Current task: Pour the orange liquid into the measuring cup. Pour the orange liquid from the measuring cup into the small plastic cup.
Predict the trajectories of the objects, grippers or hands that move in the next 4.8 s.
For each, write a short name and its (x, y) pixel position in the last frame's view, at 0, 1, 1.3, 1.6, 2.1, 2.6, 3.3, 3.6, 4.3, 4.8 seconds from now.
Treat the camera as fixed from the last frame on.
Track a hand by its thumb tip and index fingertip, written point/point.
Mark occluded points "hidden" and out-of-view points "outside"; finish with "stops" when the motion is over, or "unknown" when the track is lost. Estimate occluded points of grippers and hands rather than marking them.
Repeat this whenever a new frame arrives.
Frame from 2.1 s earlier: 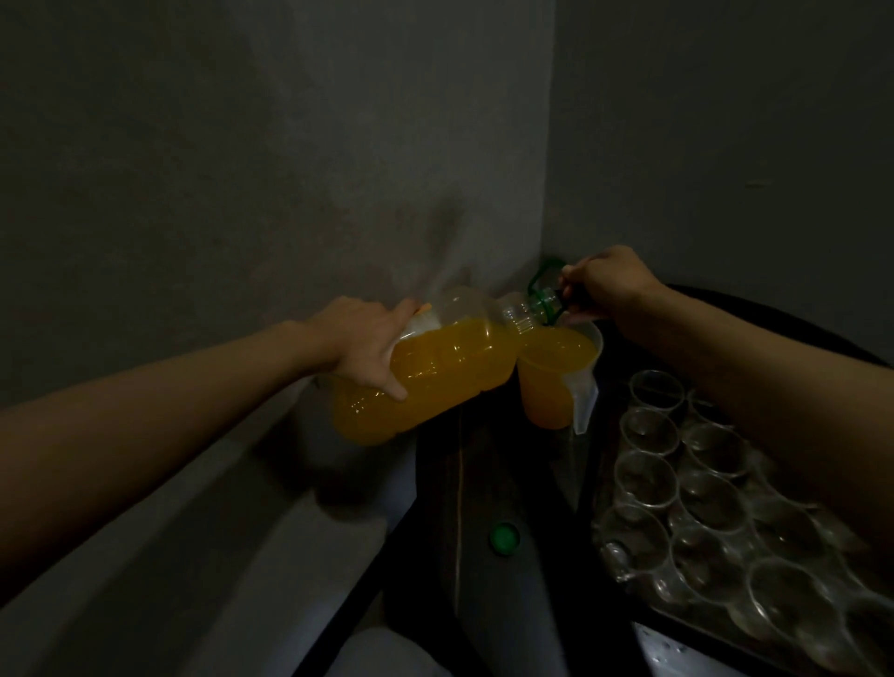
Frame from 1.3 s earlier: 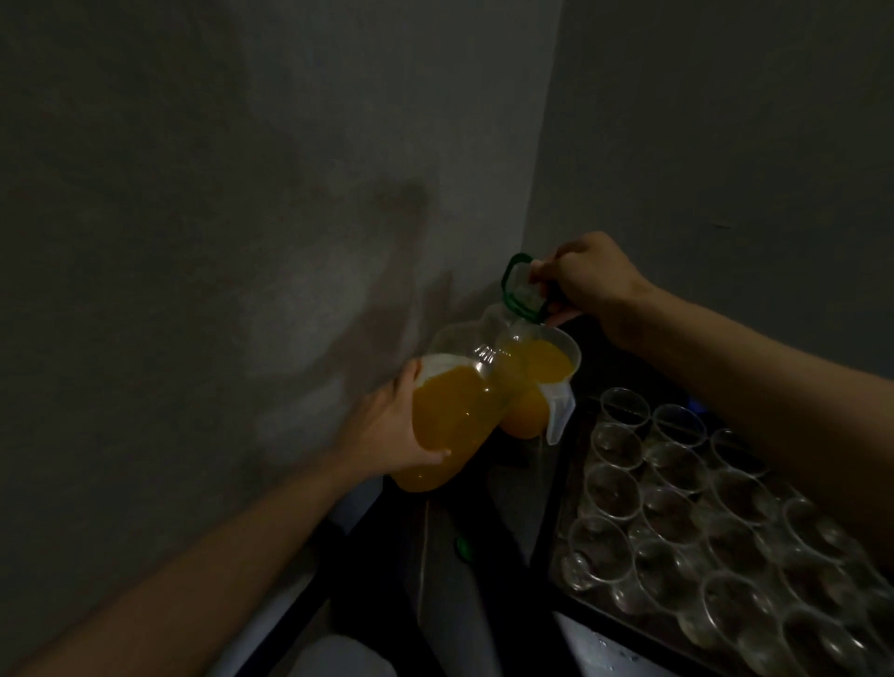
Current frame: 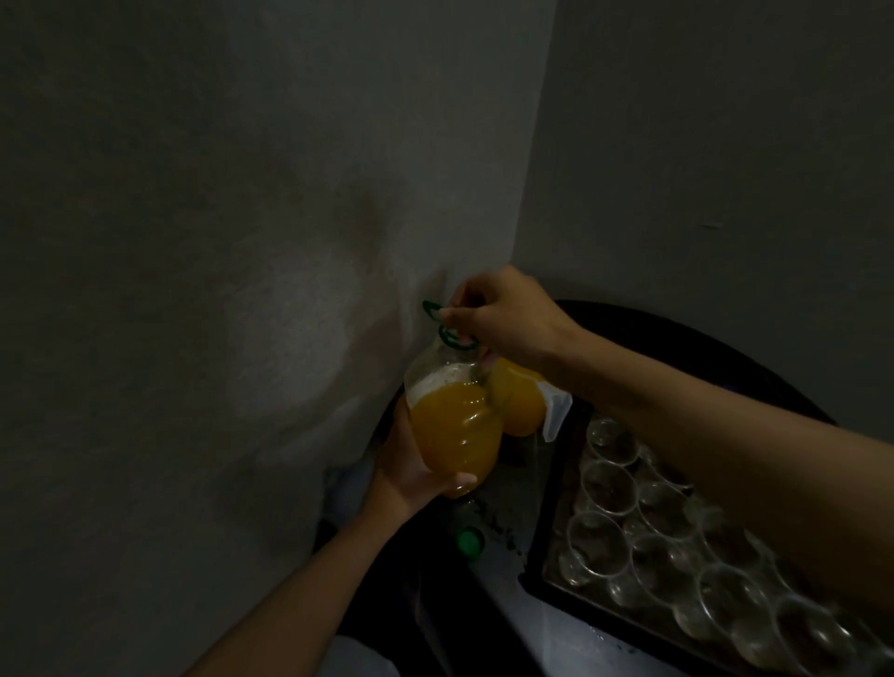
clear plastic measuring cup: (522, 396) (522, 396) (522, 396) (545, 365) (549, 364) (549, 364) (553, 361) (563, 341) (668, 303) (803, 338)
left hand: (483, 480)/(408, 390) (483, 439)/(432, 374) (588, 510)/(565, 401) (583, 436)/(539, 366) (582, 433)/(541, 371) (571, 416)/(531, 358) (549, 415)/(510, 349) (543, 404)/(500, 343) (639, 372)/(586, 303) (745, 417)/(713, 344)
right hand: (443, 308)/(453, 325) (561, 339)/(593, 305) (543, 375)/(596, 346) (535, 377)/(563, 389) (536, 376)/(538, 404) (539, 376)/(542, 390) (554, 367)/(554, 373) (569, 340)/(567, 346) (683, 289)/(706, 314) (826, 310)/(814, 320)

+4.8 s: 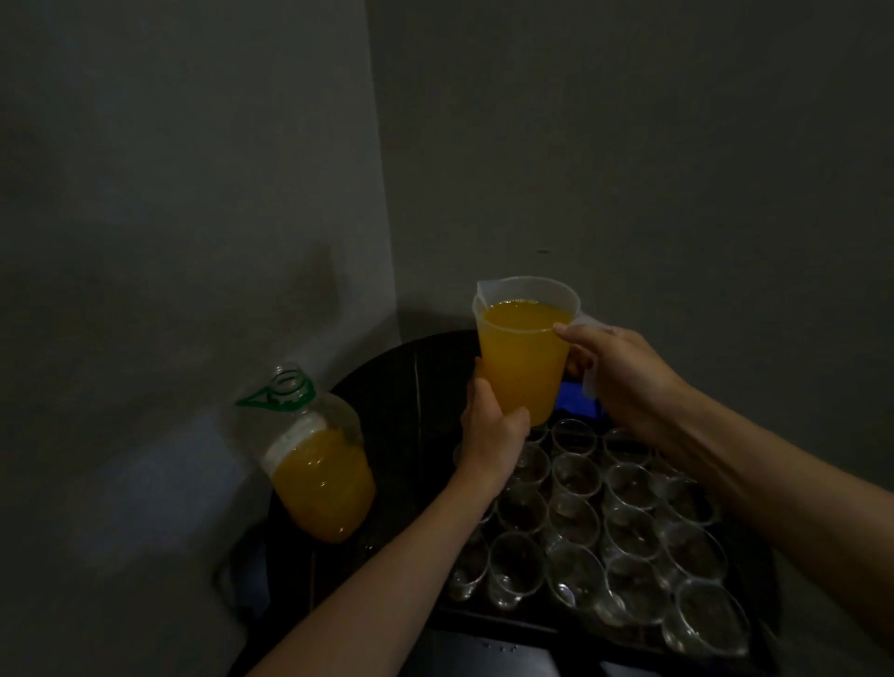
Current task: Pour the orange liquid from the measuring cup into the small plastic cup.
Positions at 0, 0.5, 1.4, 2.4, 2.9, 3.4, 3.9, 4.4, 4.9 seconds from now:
clear plastic measuring cup: (525, 350) (560, 373) (557, 398) (548, 411) (548, 415) (553, 417) stops
left hand: (531, 418)/(506, 360) (576, 451)/(527, 375) (584, 468)/(534, 409) (580, 469)/(531, 420) (581, 475)/(536, 422) (586, 476)/(538, 421) (591, 480)/(542, 430) (596, 482)/(547, 432) (597, 482)/(550, 428)
right hand: (551, 323)/(557, 330) (593, 344)/(589, 354) (585, 365)/(586, 369) (566, 366)/(563, 372) (567, 370)/(563, 373) (569, 371)/(570, 373) (574, 373)/(569, 379) (566, 375)/(576, 381) (574, 375)/(579, 379)

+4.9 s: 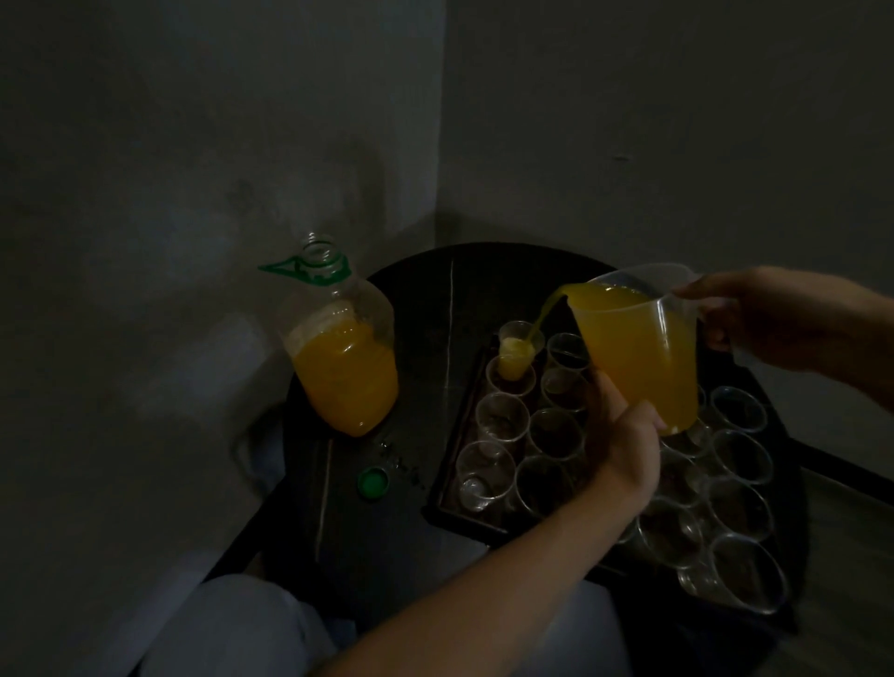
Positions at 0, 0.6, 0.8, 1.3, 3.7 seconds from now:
clear plastic measuring cup: (638, 348) (633, 341) (631, 341) (624, 322) (637, 388)
left hand: (666, 422)/(610, 356) (657, 413)/(602, 353) (656, 413)/(606, 352) (646, 393)/(590, 333) unknown
right hand: (671, 294)/(670, 302) (664, 287)/(660, 297) (660, 284)/(663, 302) (658, 275)/(653, 280) (661, 332)/(660, 348)

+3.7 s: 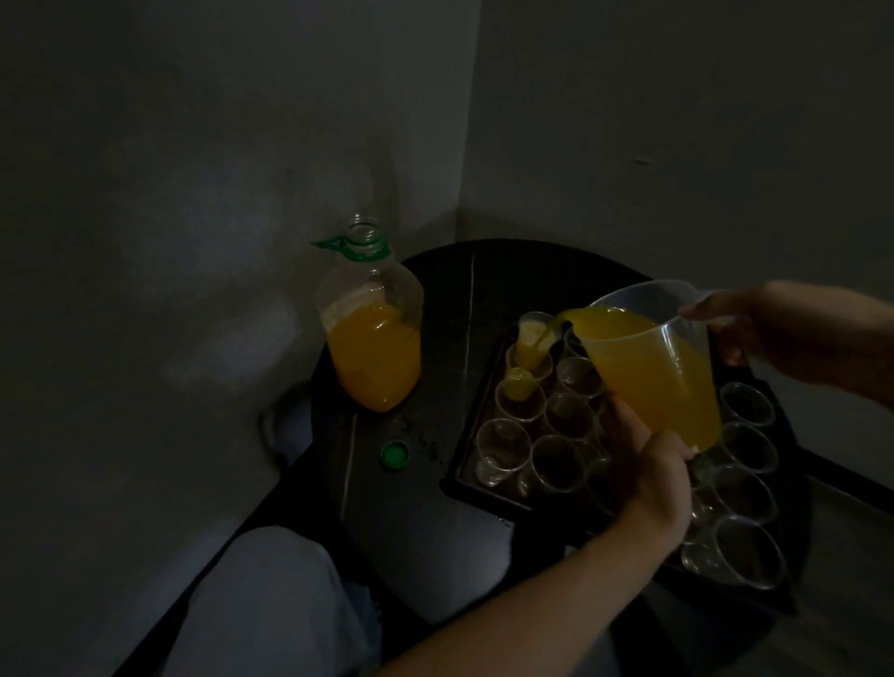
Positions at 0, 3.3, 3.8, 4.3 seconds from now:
clear plastic measuring cup: (652, 367) (661, 421) stops
right hand: (678, 315)/(676, 331) (686, 379)/(688, 382) (698, 386)/(682, 377) (685, 383)/(688, 392)

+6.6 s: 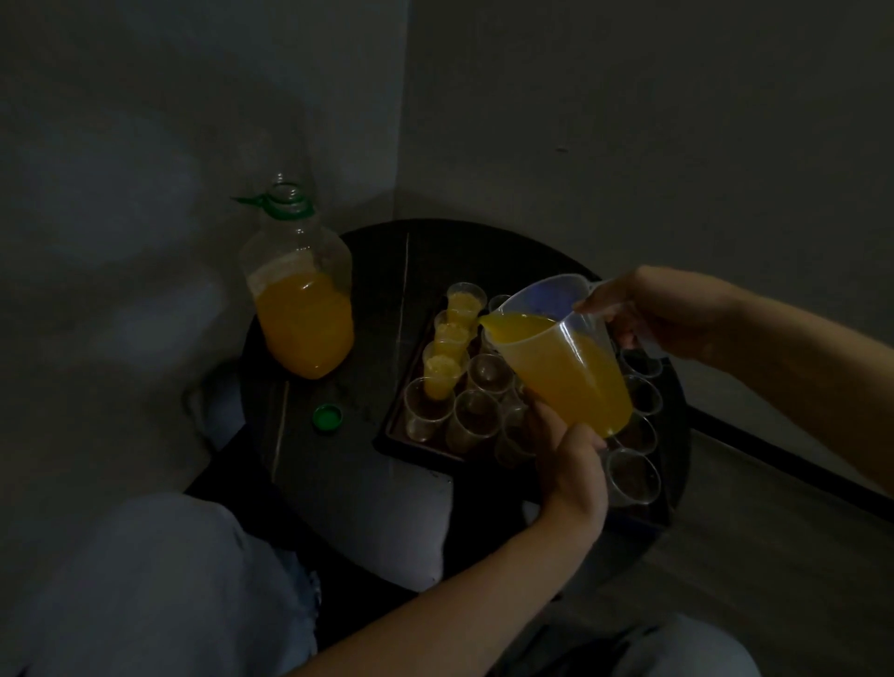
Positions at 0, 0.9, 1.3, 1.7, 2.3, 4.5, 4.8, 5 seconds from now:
clear plastic measuring cup: (562, 356) (538, 368) (540, 378) (541, 385) (543, 389) (555, 386) (548, 385) (540, 375)
left hand: (605, 436)/(541, 374) (591, 455)/(508, 395) (596, 470)/(516, 400) (599, 476)/(522, 413) (600, 482)/(526, 415) unknown
right hand: (574, 311)/(580, 325) (568, 331)/(571, 346) (560, 342)/(569, 361) (555, 348)/(567, 362) (555, 352)/(554, 360) (562, 346)/(565, 350) (557, 348)/(562, 359) (565, 338)/(559, 351)

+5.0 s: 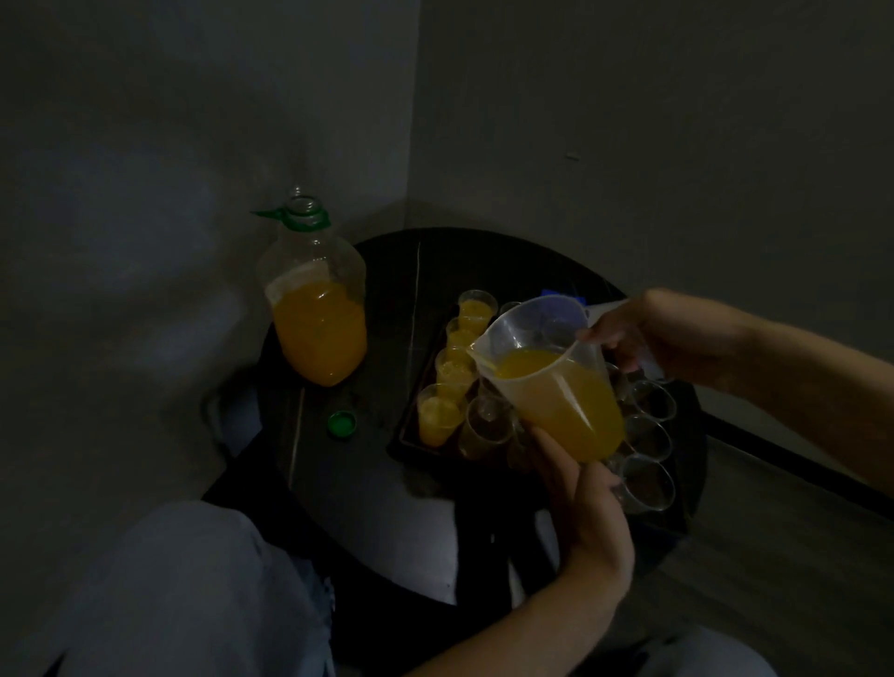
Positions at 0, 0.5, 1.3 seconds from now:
clear plastic measuring cup: (552, 378) (609, 316) (619, 308)
left hand: (610, 469)/(530, 413) (648, 384)/(568, 341) (619, 345)/(588, 329)
right hand: (577, 341)/(571, 354) (651, 278)/(633, 283) (647, 267)/(641, 268)

